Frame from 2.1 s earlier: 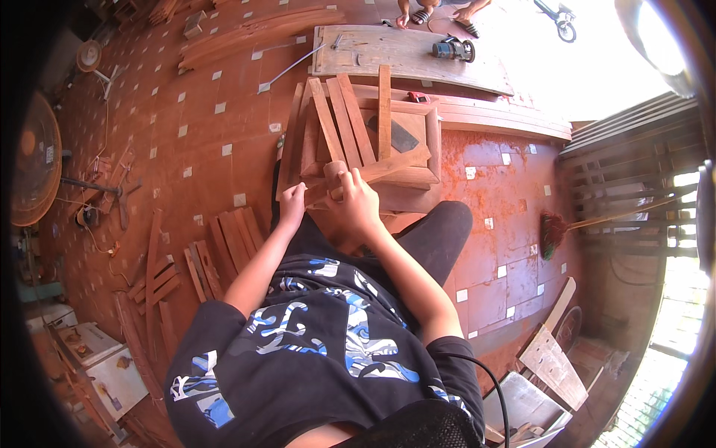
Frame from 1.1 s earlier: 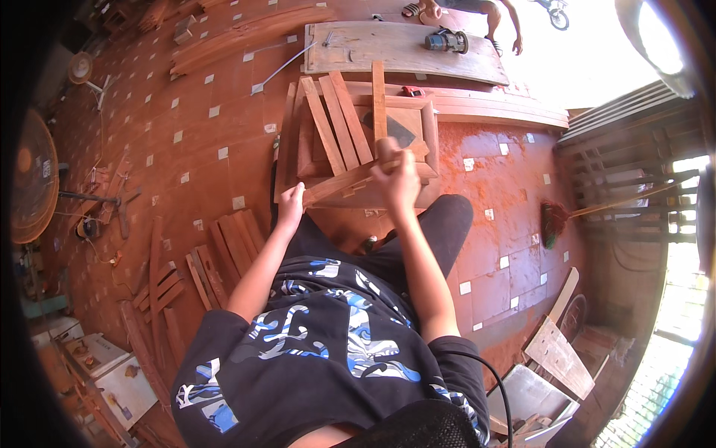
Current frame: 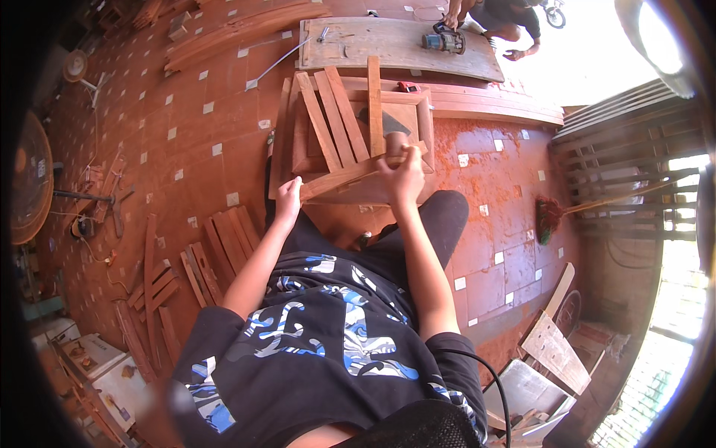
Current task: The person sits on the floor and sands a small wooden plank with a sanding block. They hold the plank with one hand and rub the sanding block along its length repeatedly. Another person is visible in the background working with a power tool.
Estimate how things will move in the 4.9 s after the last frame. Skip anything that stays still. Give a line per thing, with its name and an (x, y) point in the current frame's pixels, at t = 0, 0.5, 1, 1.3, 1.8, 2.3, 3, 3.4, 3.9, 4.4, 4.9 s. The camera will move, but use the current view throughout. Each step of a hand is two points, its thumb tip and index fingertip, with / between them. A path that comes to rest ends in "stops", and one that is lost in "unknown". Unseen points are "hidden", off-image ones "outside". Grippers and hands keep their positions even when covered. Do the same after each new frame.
small wooden plank: (358, 171) (357, 174) (354, 180) (365, 180) (377, 175) (369, 182) (367, 180) (371, 177) (365, 178) (378, 175) (372, 176)
brown sanding block: (396, 147) (376, 147) (362, 161) (397, 157) (341, 179) (388, 156) (363, 170) (424, 157) (375, 161) (345, 179) (417, 160)
left hand: (298, 175)/(301, 192) (294, 176)/(301, 191) (298, 180)/(304, 196) (304, 190)/(305, 209) (306, 190)/(313, 205) (306, 184)/(311, 200) (309, 177)/(313, 194) stops
right hand: (380, 159)/(401, 150) (365, 163)/(383, 152) (350, 177)/(372, 162) (384, 169)/(405, 158) (339, 196)/(353, 177) (372, 170)/(397, 161) (357, 183)/(378, 170) (406, 162)/(429, 158) (364, 174)/(383, 165) (341, 191)/(358, 177) (401, 166)/(427, 157)

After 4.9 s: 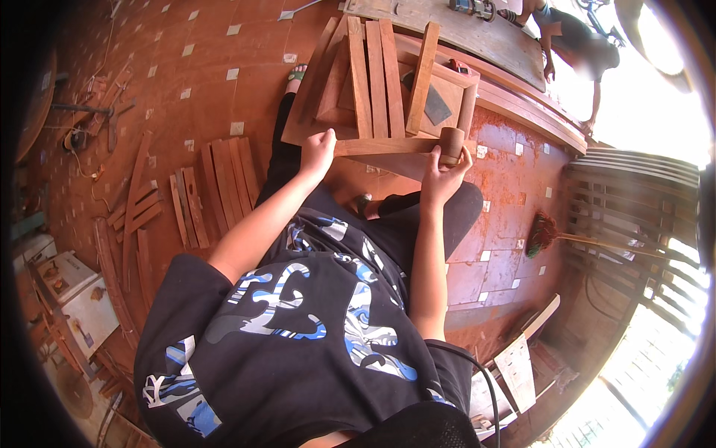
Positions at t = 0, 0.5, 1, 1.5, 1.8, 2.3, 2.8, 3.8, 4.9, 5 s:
small wooden plank: (397, 146) (406, 143) (408, 144) (392, 146) (396, 141) (398, 142) (389, 144) (399, 140) (417, 143) (417, 143)
brown sanding block: (451, 146) (378, 139) (383, 142) (449, 146) (342, 150) (374, 143) (415, 137) (370, 142) (391, 144) (392, 144)
left hand: (330, 129)/(328, 149) (331, 128)/(326, 148) (328, 129)/(329, 146) (325, 127)/(328, 142) (323, 124)/(330, 142) (320, 122)/(326, 142) (318, 119)/(324, 141) (315, 119)/(323, 142) (354, 144)/(342, 155) (355, 146)/(343, 157)
right hand: (433, 146)/(461, 145) (370, 154)/(394, 140) (371, 159)/(391, 150) (430, 148)/(451, 150) (341, 166)/(358, 155) (368, 155)/(390, 147) (396, 146)/(422, 144) (364, 156)/(386, 141) (385, 141)/(408, 125) (385, 142)/(408, 126)

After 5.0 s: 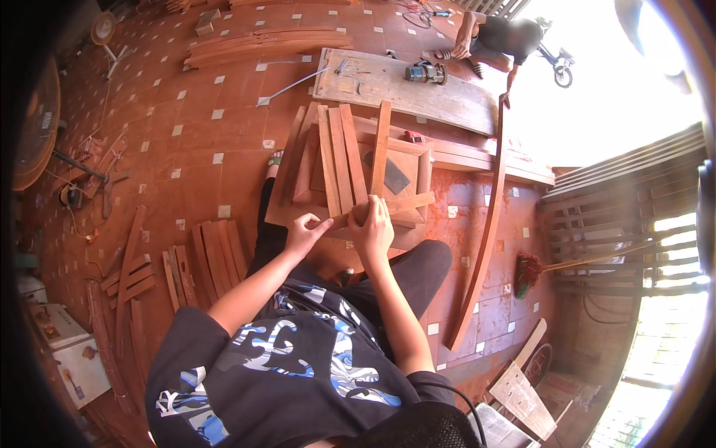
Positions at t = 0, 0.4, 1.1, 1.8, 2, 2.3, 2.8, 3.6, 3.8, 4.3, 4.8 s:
small wooden plank: (383, 209) (376, 209) (364, 212) (350, 186) (356, 183) (364, 174) (355, 183) (364, 178) stops
brown sanding block: (360, 213) (340, 216) (404, 199) (341, 198) (342, 197) (343, 191) (360, 177) (347, 178) (352, 175) (356, 177) (398, 153)
left hand: (329, 218)/(320, 229) (320, 208)/(321, 224) (314, 205)/(319, 218) (299, 203)/(306, 217) (312, 194)/(310, 205) (324, 190)/(320, 211) stops
right hand: (355, 212)/(372, 195) (335, 216)/(352, 196) (397, 196)/(418, 186) (334, 200)/(347, 184) (335, 198)/(349, 182) (337, 190)/(352, 173) (355, 178)/(365, 162) (340, 181)/(351, 160) (347, 179)/(360, 157) (352, 179)/(366, 155) (387, 155)/(410, 141)

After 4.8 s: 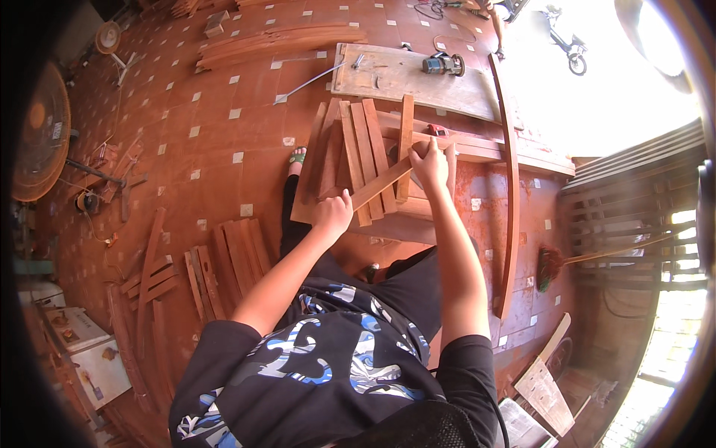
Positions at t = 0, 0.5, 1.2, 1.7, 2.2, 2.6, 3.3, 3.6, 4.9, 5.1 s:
brown sanding block: (420, 150) (373, 185) (362, 194) (393, 156) (382, 169) (382, 179) (377, 187) (414, 151) (371, 188) (405, 155)
right hand: (409, 152)/(431, 137) (368, 191)/(382, 159) (358, 205)/(364, 173) (391, 161)/(390, 144) (378, 182)/(375, 163) (384, 186)/(384, 165) (376, 196)/(378, 170) (411, 160)/(416, 136) (375, 200)/(376, 170) (406, 163)/(410, 139)

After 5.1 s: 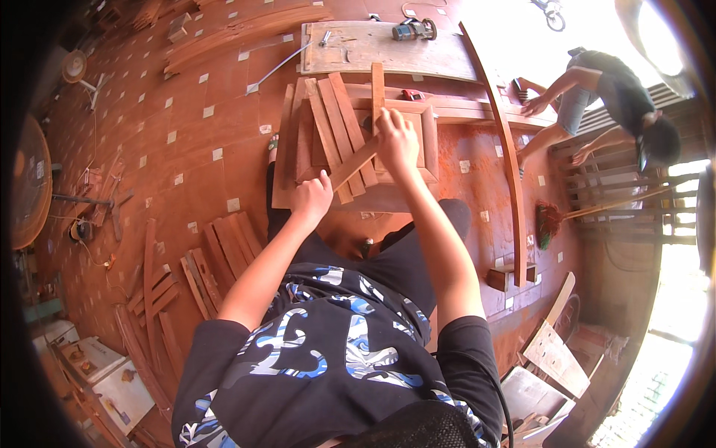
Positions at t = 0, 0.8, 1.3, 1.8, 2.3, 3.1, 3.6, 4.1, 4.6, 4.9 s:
brown sanding block: (380, 124) (386, 147) (397, 134) (352, 160) (389, 123) (400, 122) (363, 157) (393, 132) (365, 148) (377, 126)
right hand: (383, 132)/(384, 107) (379, 156)/(399, 130) (384, 135)/(406, 117) (349, 164)/(349, 144) (382, 129)/(392, 112) (391, 127)/(405, 117) (357, 165)/(372, 144) (382, 140)/(397, 125) (359, 156)/(375, 138) (373, 134)/(387, 123)

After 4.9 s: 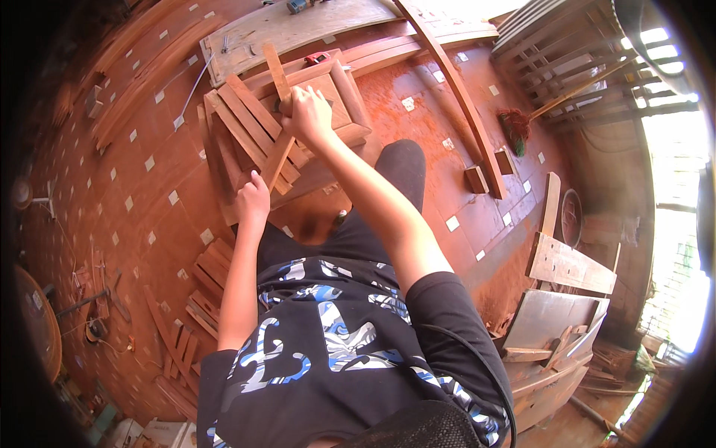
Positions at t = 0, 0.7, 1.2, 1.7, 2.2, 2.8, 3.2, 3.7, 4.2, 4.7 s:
small wooden plank: (283, 146) (285, 143) (283, 151) (288, 147) (292, 146) (291, 146) (291, 144) (291, 143) (291, 142) (296, 136)
brown sanding block: (286, 105) (301, 100) (289, 117) (276, 149) (397, 192) (423, 186) (439, 185) (424, 149) (350, 165) (325, 98)
right hand: (286, 115)/(295, 99) (298, 107)/(312, 82) (287, 127)/(302, 96) (279, 154)/(279, 128) (396, 183)/(375, 189) (427, 165)/(410, 173) (439, 166)/(424, 171) (413, 152)/(417, 136) (349, 171)/(329, 141) (311, 101)/(333, 81)

